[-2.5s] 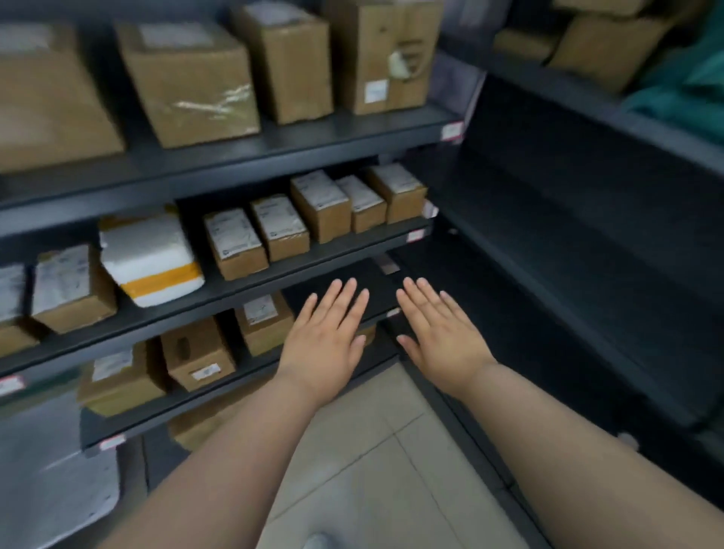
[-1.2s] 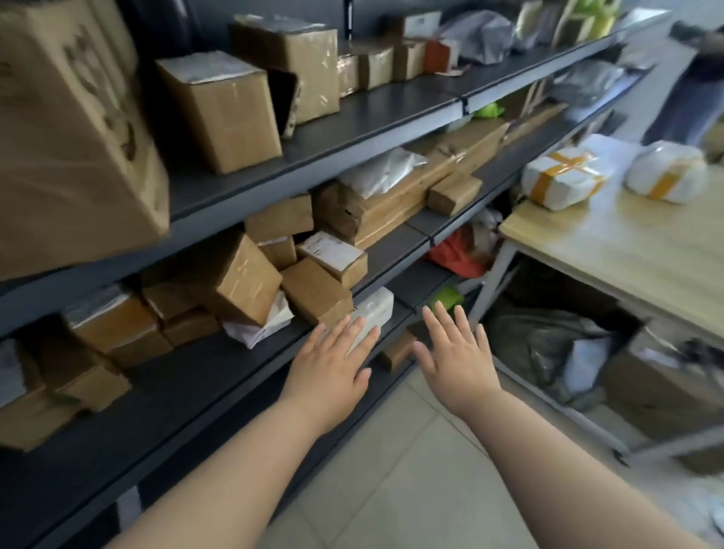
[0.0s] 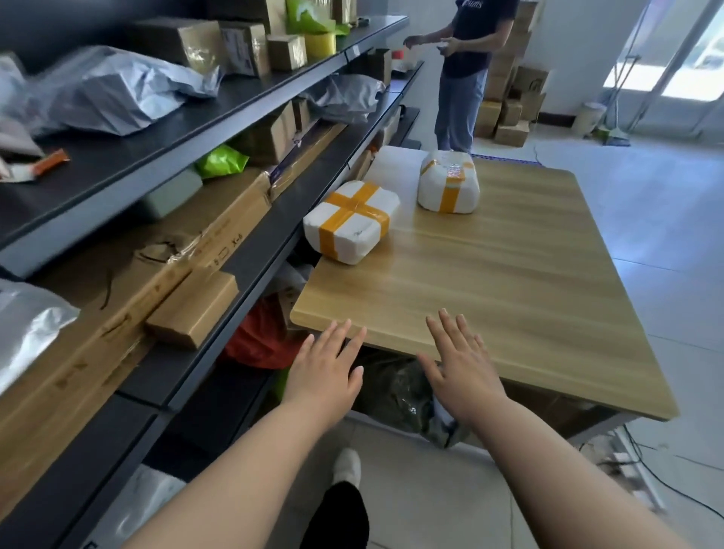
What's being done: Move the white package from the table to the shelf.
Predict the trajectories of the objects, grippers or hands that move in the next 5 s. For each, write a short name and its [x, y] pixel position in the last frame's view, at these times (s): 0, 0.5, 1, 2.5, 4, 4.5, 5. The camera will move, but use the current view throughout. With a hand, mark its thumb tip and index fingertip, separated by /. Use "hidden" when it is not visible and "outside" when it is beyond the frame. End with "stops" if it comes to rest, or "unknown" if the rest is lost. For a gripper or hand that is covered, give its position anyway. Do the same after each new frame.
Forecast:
white package with orange tape cross: [351, 221] [351, 221] [351, 221] [385, 244] [272, 304] outside hidden
left hand: [361, 358]/[360, 315] [346, 257]/[347, 234] [351, 232]/[349, 219] [367, 222]/[356, 222] [291, 325]/[238, 337] outside unknown
right hand: [419, 347]/[429, 308] [389, 256]/[398, 237] [376, 236]/[389, 238] [426, 226]/[429, 219] [327, 289]/[319, 276] outside unknown

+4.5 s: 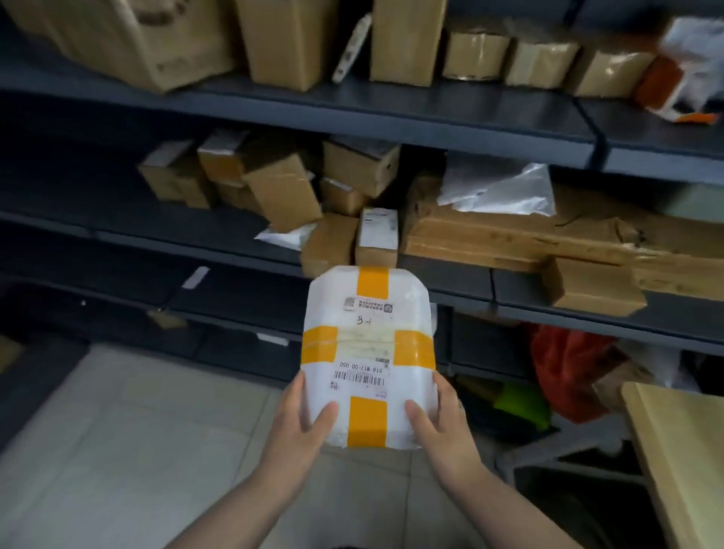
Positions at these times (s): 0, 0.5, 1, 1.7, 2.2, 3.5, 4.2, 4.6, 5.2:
white package with orange tape cross: [368, 355] [62, 385] outside outside outside outside outside outside outside
left hand: [342, 401]/[318, 366] [25, 453]/[15, 431] outside outside outside outside outside outside outside
right hand: [402, 399]/[422, 367] [118, 398]/[149, 357] outside outside outside outside outside outside outside

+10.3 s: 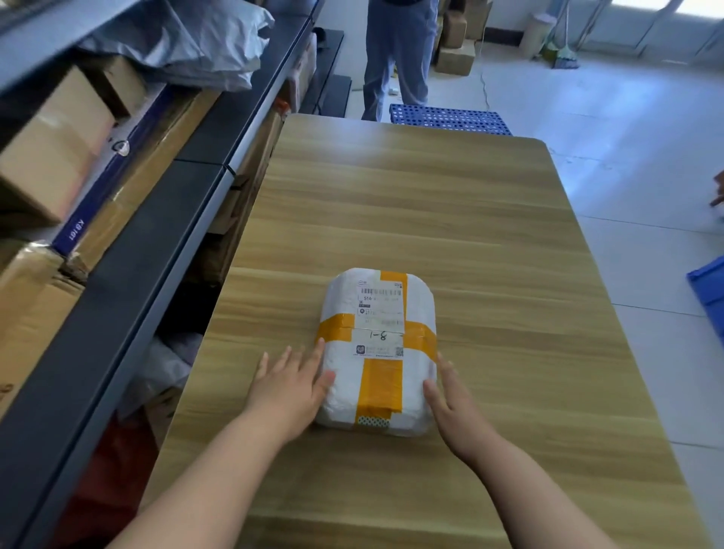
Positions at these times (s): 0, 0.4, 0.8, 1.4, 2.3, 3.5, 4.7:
white package with orange tape and patterned sticker: [377, 349] [361, 347] [275, 547] hidden hidden hidden hidden
left hand: [329, 366]/[316, 333] [336, 404]/[295, 365] outside unknown
right hand: [422, 378]/[435, 350] [403, 394]/[414, 339] outside/[335, 498] unknown

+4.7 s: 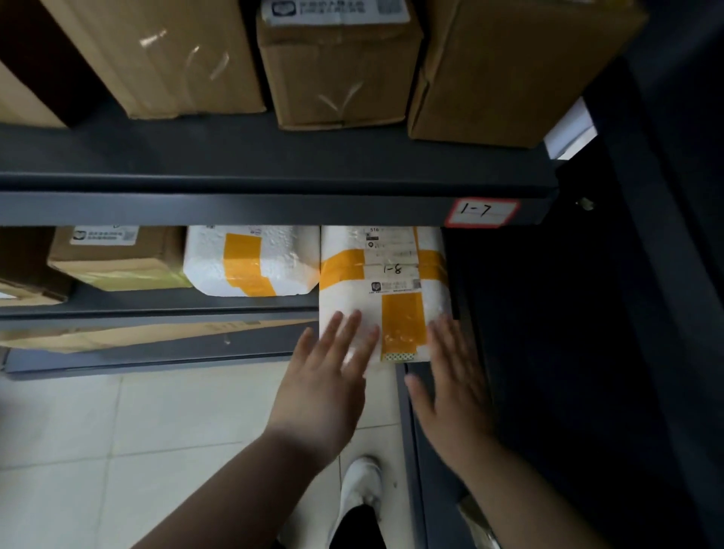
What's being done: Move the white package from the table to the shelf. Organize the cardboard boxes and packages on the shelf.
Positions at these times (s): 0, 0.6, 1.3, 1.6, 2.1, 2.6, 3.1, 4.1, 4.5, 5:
white package with orange tape and patterned sticker: [385, 289] [383, 261] [367, 266] stops
left hand: [357, 388]/[367, 331] [381, 309]/[384, 260] [278, 376]/[272, 312] unknown
right hand: [410, 367]/[433, 314] [395, 309]/[413, 261] [348, 381]/[352, 327] [119, 438]/[185, 305] unknown

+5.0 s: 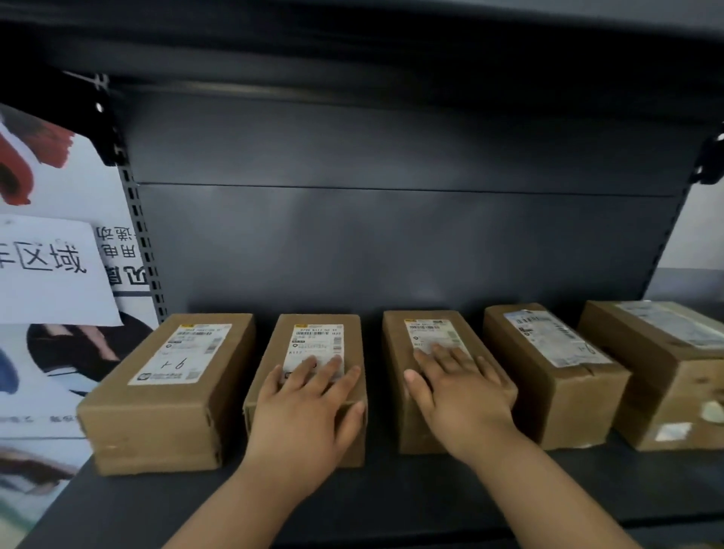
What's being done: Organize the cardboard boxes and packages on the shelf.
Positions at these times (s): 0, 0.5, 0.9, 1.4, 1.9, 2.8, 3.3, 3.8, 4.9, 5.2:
left hand: [362, 400]/[361, 352] [440, 381]/[424, 351] [510, 386]/[494, 348] [491, 388]/[472, 369] [504, 383]/[484, 354] [448, 466]/[427, 405] outside outside outside outside/[287, 545]
right hand: [408, 365]/[415, 337] [514, 336]/[506, 304] [538, 362]/[528, 331] [666, 333]/[673, 305] [649, 336]/[652, 319] [502, 468]/[490, 394] outside outside outside/[328, 524] outside/[337, 533]

